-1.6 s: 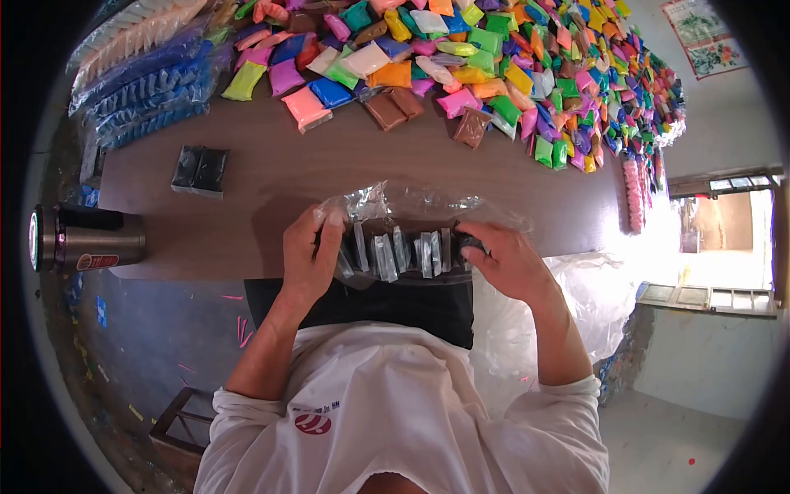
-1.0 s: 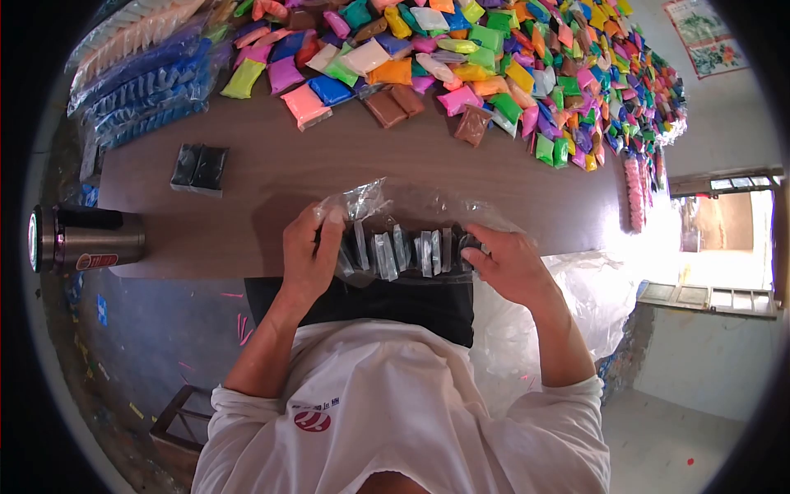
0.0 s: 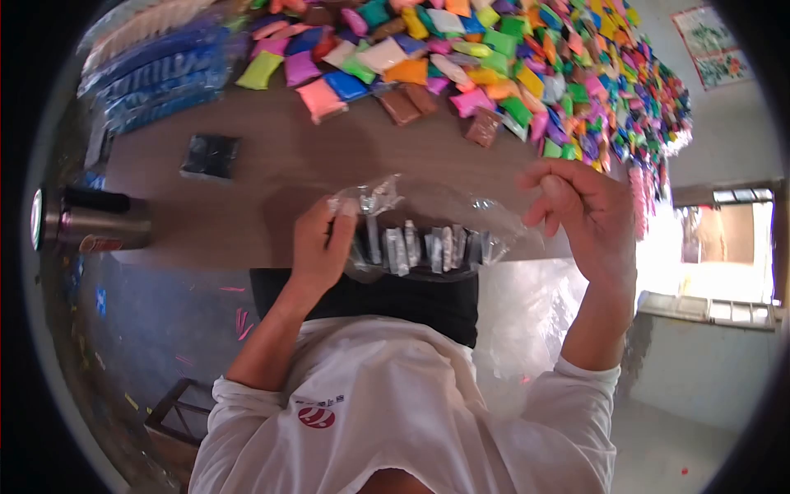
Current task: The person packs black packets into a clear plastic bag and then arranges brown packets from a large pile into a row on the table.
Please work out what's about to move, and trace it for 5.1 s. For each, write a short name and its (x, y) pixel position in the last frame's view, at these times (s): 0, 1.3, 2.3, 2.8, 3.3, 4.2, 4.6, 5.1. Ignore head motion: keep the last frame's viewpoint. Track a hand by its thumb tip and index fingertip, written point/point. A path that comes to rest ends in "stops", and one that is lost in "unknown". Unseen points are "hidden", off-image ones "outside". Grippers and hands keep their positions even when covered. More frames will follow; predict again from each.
black packet: (222, 157) (511, 272) (497, 244) (495, 245) hidden hidden hidden hidden
black packet: (196, 154) (196, 154) (196, 154) (196, 154) (196, 154) (493, 199) (494, 255) (484, 251)
right hand: (545, 180)/(529, 175) (510, 280)/(523, 267) (500, 244)/(508, 227) (504, 250)/(508, 232) (294, 167)/(297, 153) (491, 209)/(485, 177) (494, 255)/(497, 244) (480, 247)/(491, 231)

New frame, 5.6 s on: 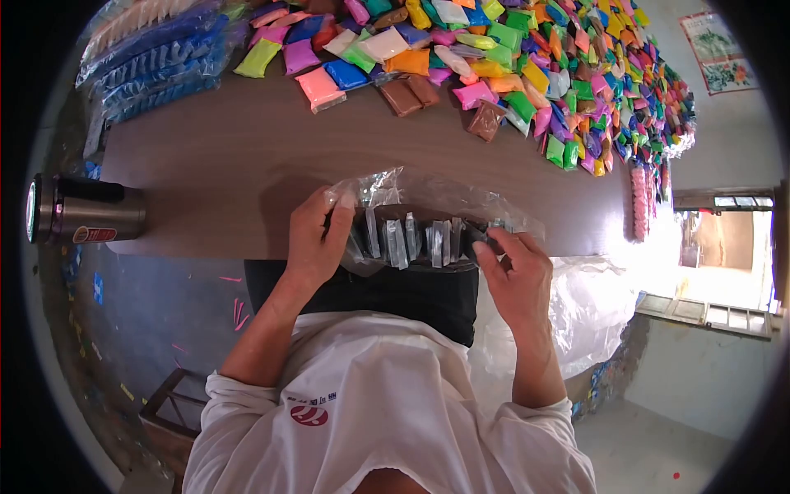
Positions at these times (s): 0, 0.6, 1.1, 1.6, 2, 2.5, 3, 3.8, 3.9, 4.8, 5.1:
clear plastic bag of black packets: (420, 232) (427, 231) (434, 230) (437, 222) (433, 227) (424, 218) (416, 199) (417, 202) (419, 202) (415, 207) (424, 203)
black packet: (484, 242) (505, 235) hidden hidden hidden hidden hidden hidden hidden hidden hidden
left hand: (349, 198)/(349, 206) (347, 199)/(350, 203) (348, 197)/(351, 204) (347, 186)/(349, 202) (344, 181)/(346, 205) (345, 171)/(345, 202) (346, 152)/(341, 181) (349, 151)/(334, 167) (353, 142)/(335, 155) (321, 119)/(318, 142) (347, 147)/(338, 154)
right hand: (482, 247)/(491, 232) (522, 230)/(542, 208) (520, 208)/(519, 199) (526, 167)/(523, 162) (542, 235)/(569, 215) (469, 253)/(479, 206) (468, 222)/(475, 182) (407, 241)/(406, 178) (406, 242)/(404, 174) (369, 226)/(366, 191) (398, 220)/(403, 168)

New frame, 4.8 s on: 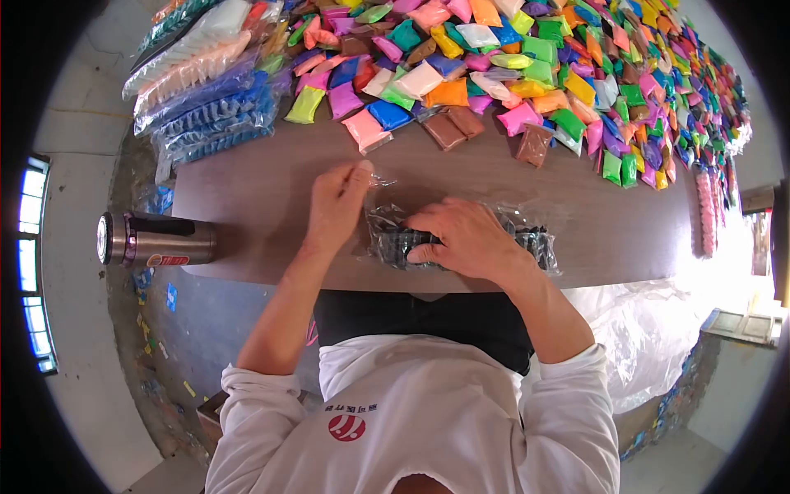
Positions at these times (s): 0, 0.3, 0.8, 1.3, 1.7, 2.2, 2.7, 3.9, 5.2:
clear plastic bag of black packets: (459, 242) (462, 240) (468, 243) (471, 245) (476, 247) (492, 251) (485, 252) (465, 252) (465, 249)
left hand: (363, 164)/(366, 183) (383, 193)/(379, 197) (420, 221)/(409, 218) (451, 220)/(438, 217) (450, 213)/(432, 219) (453, 213)/(428, 223) (456, 226)/(434, 224) (444, 236)/(433, 223) (457, 239)/(443, 225)
right hand: (414, 262)/(412, 228) (439, 257)/(443, 206) (475, 265)/(489, 213) (468, 260)/(479, 232) (505, 254)/(514, 230) (555, 262)/(559, 237) (534, 256)/(538, 239) (480, 242)/(471, 231) (473, 189)/(478, 185)

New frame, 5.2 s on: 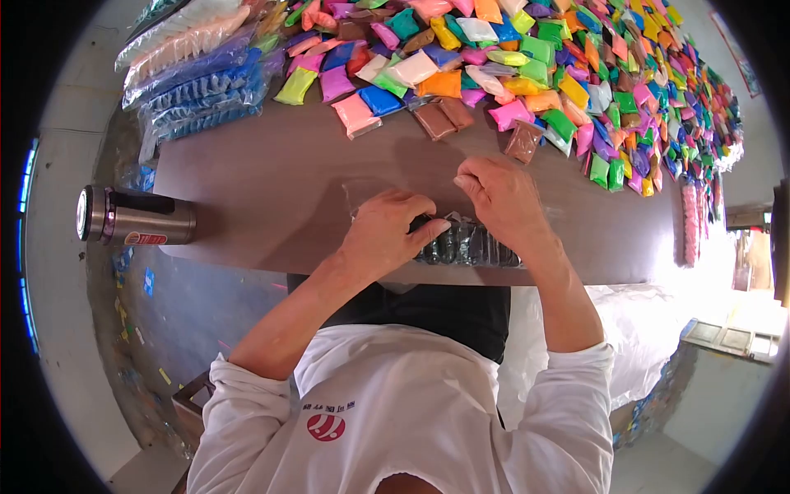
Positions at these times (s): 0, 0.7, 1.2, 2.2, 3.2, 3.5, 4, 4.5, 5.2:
clear plastic bag of black packets: (449, 240) (446, 237) (443, 240) (430, 229) (456, 238) (453, 231) (460, 230) stops
left hand: (441, 229)/(428, 214) (440, 227)/(427, 214) (431, 228)/(426, 218) (363, 200)/(360, 209) (364, 210)/(361, 214) stops
right hand: (462, 180)/(467, 176) (457, 210)/(458, 205) (463, 229)/(463, 224) (467, 244)/(464, 234) (566, 232)/(546, 259) (563, 227)/(552, 241) (559, 236)/(558, 246) (562, 236)/(559, 238) (561, 237)/(568, 229)

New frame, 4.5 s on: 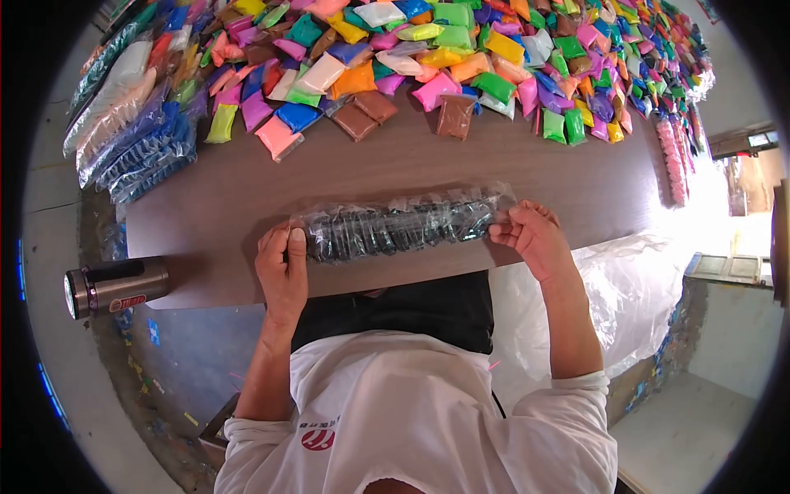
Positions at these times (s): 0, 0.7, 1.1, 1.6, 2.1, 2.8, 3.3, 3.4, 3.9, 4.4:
clear plastic bag of black packets: (400, 226) (403, 225) (393, 227) (385, 229) (388, 225) (421, 213) (493, 226) (523, 220) (637, 210) (655, 175)
left hand: (299, 232)/(299, 226) (299, 234)/(299, 232) (298, 231)/(299, 228) (299, 238)/(299, 235) (247, 235)/(268, 244) (232, 233)/(251, 249) (287, 241)/(294, 241) (291, 239)/(295, 240) (305, 233)/(301, 236) (316, 207)/(308, 225)
right hand: (517, 209)/(513, 212) (517, 209)/(524, 199) (447, 242)/(463, 213) (397, 255)/(394, 225) (406, 247)/(397, 225) (442, 213)/(447, 161) (486, 248)/(489, 203) (520, 243)/(530, 203) (639, 203)/(649, 197) (654, 171)/(663, 163)

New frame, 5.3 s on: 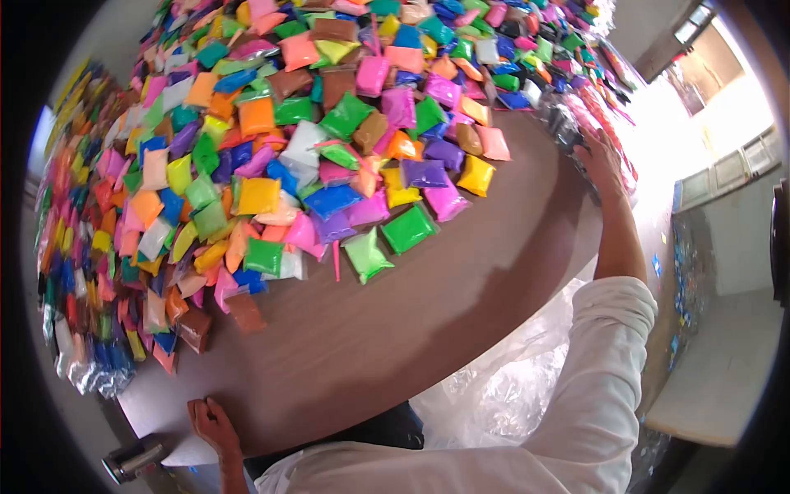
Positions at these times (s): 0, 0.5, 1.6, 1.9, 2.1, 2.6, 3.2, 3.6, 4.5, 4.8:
clear plastic bag of black packets: (573, 138) (569, 171) stops
brown packet: (197, 321) (197, 321) (197, 321) (197, 321) (197, 321) (193, 323) (213, 341) (206, 353) (190, 384) (190, 384)
brown packet: (191, 337) (191, 337) (191, 337) (191, 337) (191, 337) (191, 337) (191, 337) (193, 341) (207, 409) (210, 408)
left hand: (207, 400)/(210, 413) (213, 401)/(215, 411) (228, 416)/(232, 422) (226, 417)/(230, 424) (226, 417)/(229, 425) (220, 420)/(222, 429) (221, 419)/(222, 429) (217, 418)/(220, 430) (197, 426)/(219, 423) (207, 422)/(223, 422)
right hand: (579, 149)/(585, 125) (482, 197)/(492, 171) (483, 233)/(495, 226) (473, 251)/(480, 245) (400, 300)/(402, 285) (184, 337)/(185, 329) (202, 363)/(211, 342) (188, 346)/(190, 331) (200, 420)/(202, 410) (195, 420)/(201, 413)

